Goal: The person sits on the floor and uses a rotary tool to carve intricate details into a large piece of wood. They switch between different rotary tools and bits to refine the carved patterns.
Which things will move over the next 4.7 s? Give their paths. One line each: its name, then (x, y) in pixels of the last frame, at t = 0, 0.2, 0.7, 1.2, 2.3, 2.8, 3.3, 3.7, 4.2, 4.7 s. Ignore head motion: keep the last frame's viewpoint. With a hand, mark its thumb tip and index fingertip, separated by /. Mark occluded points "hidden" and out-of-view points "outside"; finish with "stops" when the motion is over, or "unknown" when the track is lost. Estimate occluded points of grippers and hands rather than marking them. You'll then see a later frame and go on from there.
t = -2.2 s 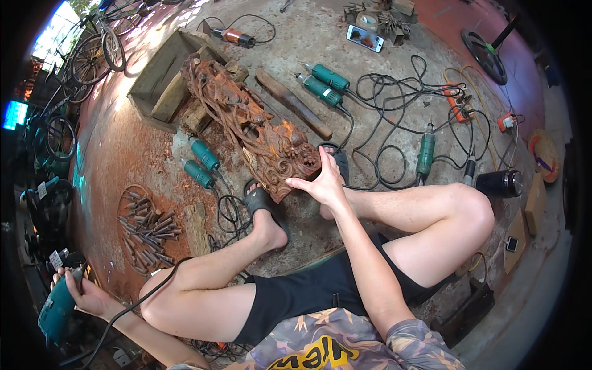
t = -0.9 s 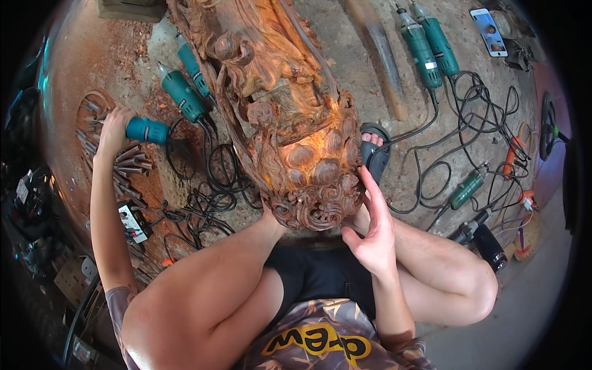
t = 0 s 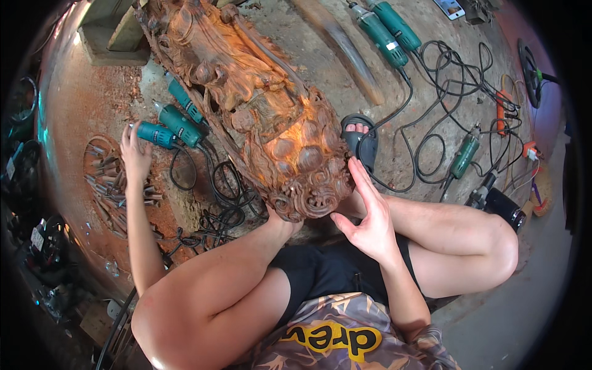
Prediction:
green die grinder with white label: (381, 37) (381, 37) (381, 37) (381, 37) (378, 44) (424, 250) (390, 294) (383, 300) (387, 279) (390, 259)
left hand: (147, 146)/(140, 120) (196, 174)/(191, 164) (209, 191)/(203, 177) (83, 203)/(78, 187) (245, 159)/(219, 141) (255, 150)/(228, 133) (343, 265)/(371, 272) (368, 273)/(388, 272) (371, 246)/(390, 250) (363, 218)/(384, 234)
right hand: (340, 216)/(352, 160) (337, 220)/(353, 169) (339, 226)/(352, 180) (327, 220)/(351, 164) (379, 63)/(381, 70) (399, 294)/(435, 245) (371, 324)/(401, 287) (393, 340)/(399, 311) (371, 310)/(386, 291) (374, 298)/(389, 276)

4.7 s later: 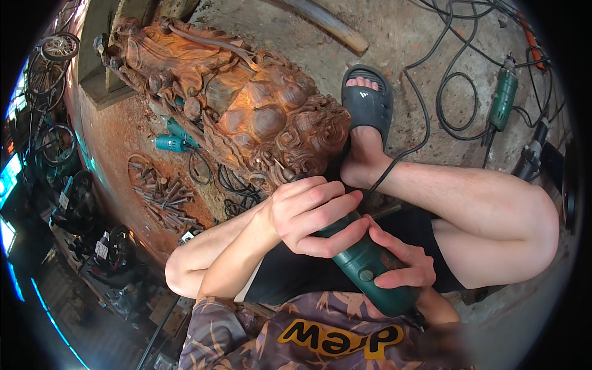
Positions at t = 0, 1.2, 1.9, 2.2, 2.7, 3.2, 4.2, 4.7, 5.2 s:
green die grinder with white label: (364, 259) (364, 256) (354, 262) (351, 266) (349, 268) (345, 268) (353, 290) (350, 279) (342, 268)
left hand: (351, 197)/(363, 222) (348, 191)/(358, 214) (343, 199)/(353, 220) (344, 212)/(353, 226) (345, 204)/(352, 228) (350, 203)/(350, 229) (361, 224)/(362, 255) (352, 210)/(351, 242) (349, 203)/(346, 232)
right hand: (359, 302)/(370, 279) (360, 296)/(370, 277) (354, 304)/(356, 285) (354, 305)/(350, 294) (354, 302)/(349, 293) (351, 300)/(345, 294) (357, 319)/(350, 323) (348, 305)/(343, 303) (345, 301)/(342, 297)

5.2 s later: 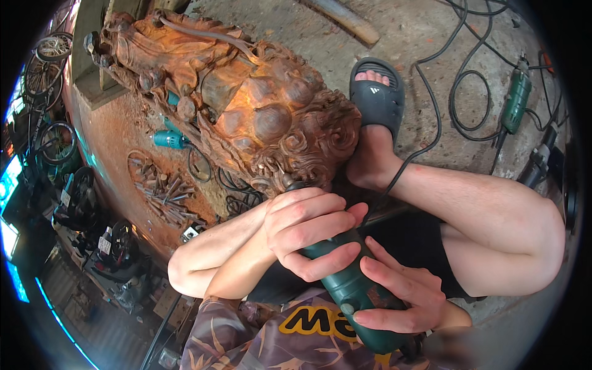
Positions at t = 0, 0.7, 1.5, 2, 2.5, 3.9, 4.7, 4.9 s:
green die grinder with white label: (352, 287) (350, 294) (372, 308) (364, 278) (365, 273) (370, 273) (374, 302) (365, 290)
left hand: (358, 210)/(357, 247) (361, 218)/(357, 262) (373, 245)/(368, 284) (370, 225)/(367, 255) (365, 228)/(363, 241) (367, 229)/(369, 239) (375, 257)/(377, 273) (375, 235)/(371, 263)
right hand: (352, 312)/(350, 314) (350, 319)/(345, 325) (358, 334)/(369, 335) (359, 312)/(373, 307) (367, 304)/(385, 305) (359, 306)/(384, 300) (358, 335)/(384, 329) (353, 325)/(375, 320)

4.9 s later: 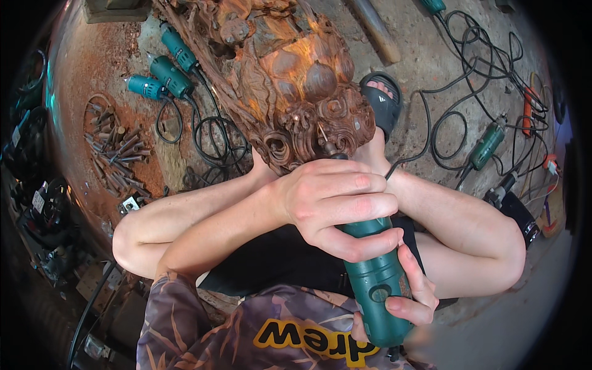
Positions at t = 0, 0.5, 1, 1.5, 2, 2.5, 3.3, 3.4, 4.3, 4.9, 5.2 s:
green die grinder with white label: (373, 270) (374, 271) (376, 268) (375, 271) (370, 269) (377, 279) (407, 273) (410, 270) (446, 235) (459, 221) (464, 219)
left hand: (383, 216)/(395, 234) (388, 207)/(395, 231) (386, 220)/(395, 225) (387, 219)/(392, 225) (387, 217)/(393, 221) (390, 234)/(397, 236) (396, 238)/(419, 230) (398, 235)/(420, 225) (414, 211)/(433, 192) (421, 203)/(441, 177) (423, 204)/(445, 174)
right hand: (345, 314)/(386, 299) (339, 318)/(374, 303) (342, 317)/(389, 303) (336, 324)/(397, 307) (373, 308)/(388, 298) (349, 315)/(400, 313) (383, 329)/(434, 296) (390, 327)/(440, 289) (440, 305)/(480, 240) (464, 294)/(498, 221) (469, 296)/(502, 218)

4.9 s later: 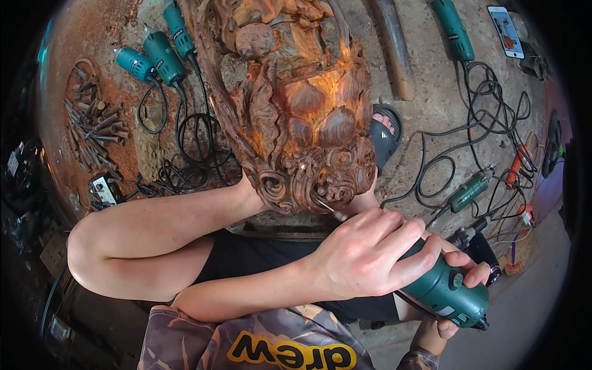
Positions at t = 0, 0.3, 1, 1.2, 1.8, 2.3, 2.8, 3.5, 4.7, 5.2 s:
green die grinder with white label: (433, 280) (438, 279) (447, 291) (416, 329) (391, 322) (391, 326) (390, 328) (393, 342) hidden (423, 364)
left hand: (402, 258)/(429, 242) (405, 260)/(433, 241) (417, 267)/(443, 247) (410, 297)/(437, 282) (397, 288)/(421, 286) (392, 292)/(414, 285) (387, 293)/(406, 285) (386, 309)/(406, 302) (236, 70)/(215, 54) (222, 78)/(207, 59)
right hand: (423, 337)/(466, 285) (428, 340)/(471, 284) (431, 345)/(479, 296) (392, 358)/(447, 331) (362, 361)/(409, 354) (361, 363)/(413, 351) (370, 366)/(413, 352) (397, 355)/(425, 332) (506, 347)/(533, 306) (406, 339)/(439, 297)

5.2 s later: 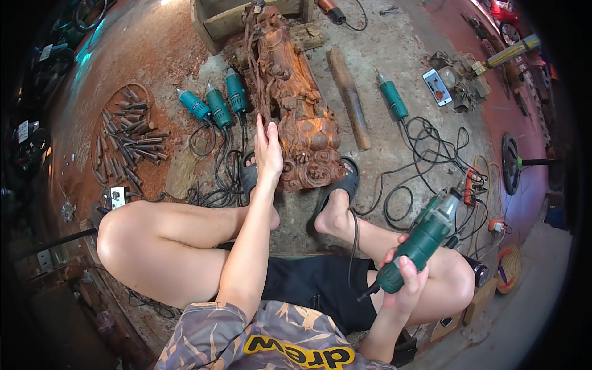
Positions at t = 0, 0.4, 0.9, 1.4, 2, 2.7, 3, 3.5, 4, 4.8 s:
green die grinder with white label: (423, 240) (395, 170) (399, 170) (451, 156) (370, 95) (328, 101) stops
black pen-style rotary handpiece: (105, 200) (105, 200) (105, 200) (105, 200) (105, 206) (106, 213) (110, 213) (111, 203) (193, 129) (183, 148)
left hand: (270, 122)/(256, 114) (263, 126)/(248, 111) (76, 137)/(76, 125) (300, 171)/(330, 174) (211, 189)/(215, 180) (124, 216)/(130, 215) (119, 215)/(126, 210) (163, 196)/(166, 190) (198, 132)/(203, 123) (215, 137)/(221, 155)
right hand: (404, 258)/(416, 232) (379, 207)/(388, 192) (381, 194)/(387, 182) (424, 197)/(439, 175) (360, 116)/(374, 113) (400, 122)/(395, 103) (387, 144)/(376, 124) (281, 148)/(276, 132) (235, 151)/(236, 129) (230, 165)/(223, 143)

